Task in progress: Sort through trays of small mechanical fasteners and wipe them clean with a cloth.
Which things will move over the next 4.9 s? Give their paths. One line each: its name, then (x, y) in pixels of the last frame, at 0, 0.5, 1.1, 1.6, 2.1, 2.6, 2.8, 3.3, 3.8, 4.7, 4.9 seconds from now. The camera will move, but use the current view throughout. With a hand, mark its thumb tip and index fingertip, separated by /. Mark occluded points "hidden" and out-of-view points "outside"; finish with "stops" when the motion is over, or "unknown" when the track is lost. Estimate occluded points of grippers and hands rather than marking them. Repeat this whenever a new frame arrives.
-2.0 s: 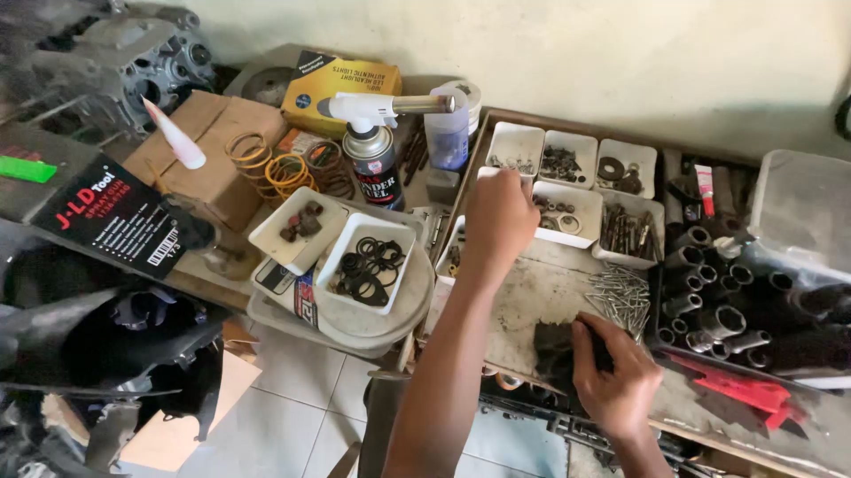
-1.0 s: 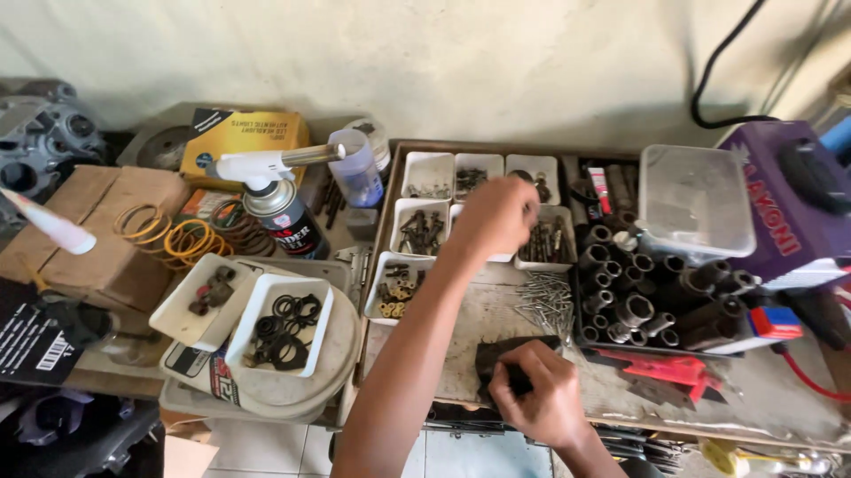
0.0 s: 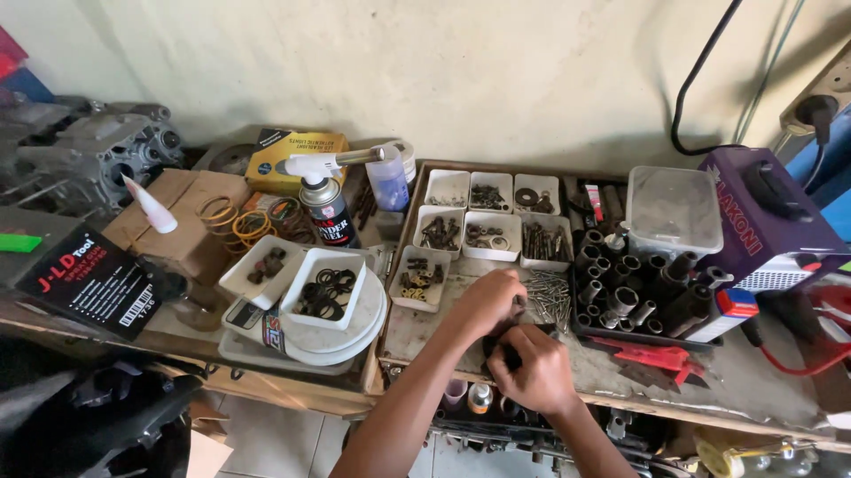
left hand: (511, 309)/(520, 307) (513, 284)/(521, 284) (526, 295)/(527, 286) (514, 287)/(520, 279) (496, 302)/(509, 296) (490, 302)/(500, 299) (501, 316)/(506, 313) (489, 303)/(489, 320) (497, 311)/(497, 316) (495, 310)/(498, 305) (501, 312)/(499, 309)
right hand: (500, 351)/(505, 347) (501, 349)/(504, 349) (502, 352)/(505, 353) (508, 331)/(509, 332) (530, 312)/(521, 302) (512, 312)/(507, 312) (518, 313)/(513, 314) (500, 323)/(498, 313) (505, 322)/(504, 313) (505, 319)/(502, 314) (498, 325)/(493, 318)

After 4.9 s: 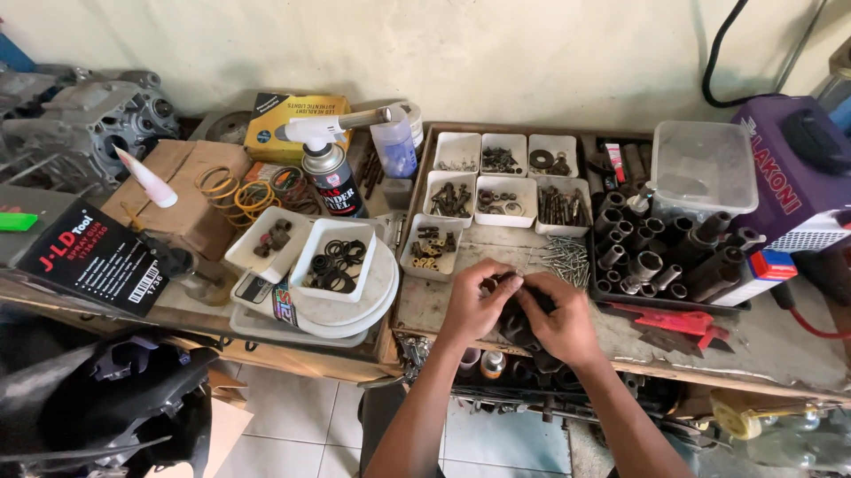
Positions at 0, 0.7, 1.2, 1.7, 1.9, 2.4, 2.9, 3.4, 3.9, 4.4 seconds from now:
left hand: (521, 277)/(519, 275) (516, 282)/(523, 278) (514, 287)/(524, 285) (517, 276)/(513, 287) (518, 273)/(511, 287) (501, 265)/(506, 273) (508, 271)/(511, 271) (497, 270)/(508, 264) (504, 268)/(505, 271) (508, 274)/(514, 269)
right hand: (518, 291)/(512, 284) (546, 277)/(548, 268) (537, 283)/(541, 275) (524, 285)/(521, 273) (518, 288)/(516, 275) (538, 277)/(534, 267) (514, 290)/(513, 280) (530, 287)/(522, 281) stops

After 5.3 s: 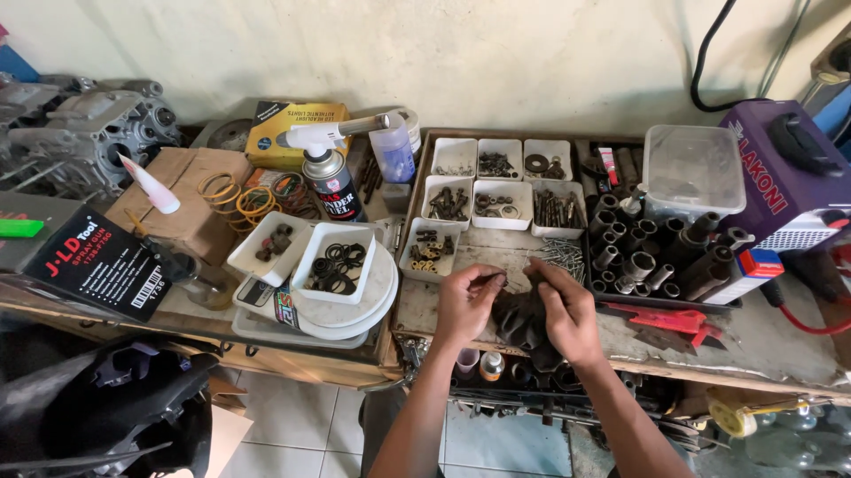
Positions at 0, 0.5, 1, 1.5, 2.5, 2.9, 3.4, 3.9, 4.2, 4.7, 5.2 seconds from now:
left hand: (502, 279)/(503, 272) (509, 281)/(510, 274) (510, 282)/(513, 281) (508, 281)/(510, 283) (486, 274)/(495, 277) (492, 272)/(502, 271) (514, 285)/(520, 291) (520, 288)/(521, 295) (523, 288)/(525, 291) (526, 293)/(526, 296) (516, 286)/(520, 289)
right hand: (544, 285)/(530, 263) (510, 295)/(514, 278) (517, 292)/(513, 278) (514, 294)/(512, 289) (512, 294)/(510, 284) (522, 287)/(528, 268) (529, 284)/(520, 277) (526, 286)/(520, 280) (525, 284)/(521, 282) (541, 278)/(536, 279) (535, 282)/(530, 271)

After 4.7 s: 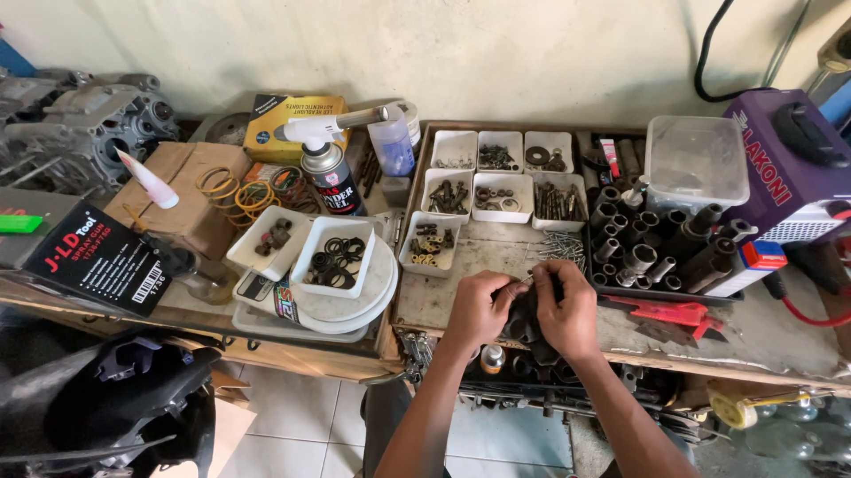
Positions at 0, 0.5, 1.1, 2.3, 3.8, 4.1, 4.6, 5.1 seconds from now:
left hand: (524, 285)/(525, 288) (514, 278)/(519, 281) (512, 281)/(520, 280) (512, 280)/(523, 266) (498, 269)/(509, 257) (498, 270)/(507, 259) (498, 265)/(501, 260) (507, 275)/(509, 266)
right hand: (539, 270)/(535, 271) (534, 274)/(528, 263) (533, 275)/(528, 271) (524, 281)/(516, 275) (509, 290)/(510, 281) (508, 291)/(508, 280) (507, 290)/(513, 273) (516, 289)/(518, 281)

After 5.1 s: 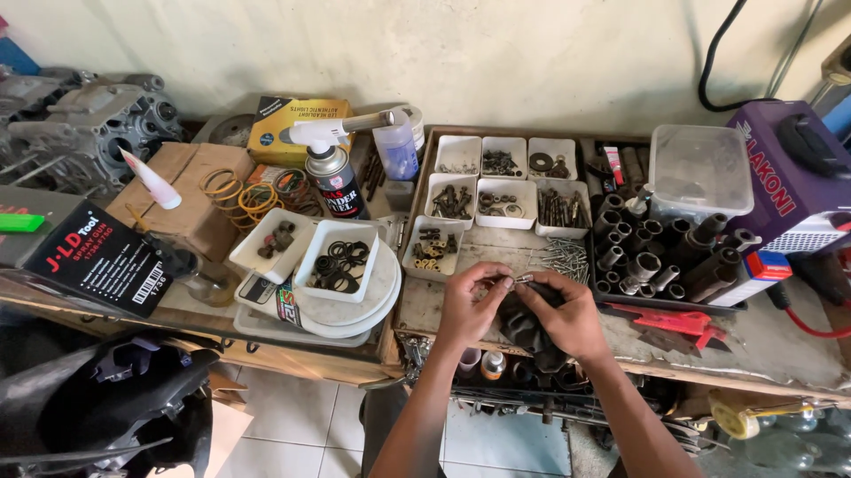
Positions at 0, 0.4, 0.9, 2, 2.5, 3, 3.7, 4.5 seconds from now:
left hand: (510, 281)/(512, 272) (509, 280)/(518, 270) (521, 289)/(528, 285) (507, 278)/(514, 284) (507, 280)/(514, 285) (514, 291)/(522, 293) (515, 300)/(524, 298) (511, 280)/(513, 289)
right hand: (519, 296)/(521, 287) (522, 290)/(524, 284) (530, 285)/(527, 281) (524, 290)/(516, 269) (536, 291)/(520, 269) (523, 288)/(527, 273) (526, 284)/(524, 281) (559, 268)/(544, 276)

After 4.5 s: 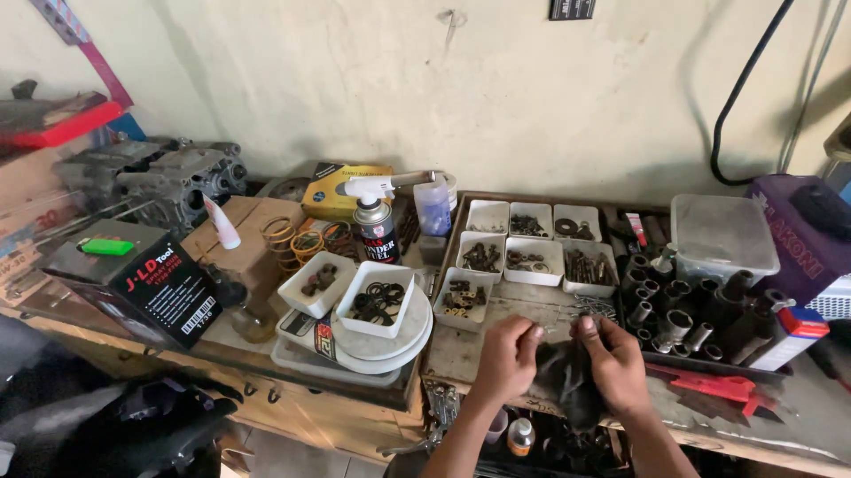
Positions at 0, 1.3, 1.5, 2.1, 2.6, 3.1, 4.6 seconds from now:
left hand: (539, 332)/(541, 340) (489, 207)/(490, 209) (494, 217)/(492, 217) (582, 325)/(586, 315) (593, 318)/(591, 312) (594, 316)/(591, 312) (563, 315)/(562, 308)
right hand: (586, 323)/(572, 333) (568, 329)/(563, 337) (569, 328)/(565, 334) (570, 354)/(566, 351) (566, 352)/(565, 350) (568, 352)/(564, 349) (588, 320)/(582, 323)

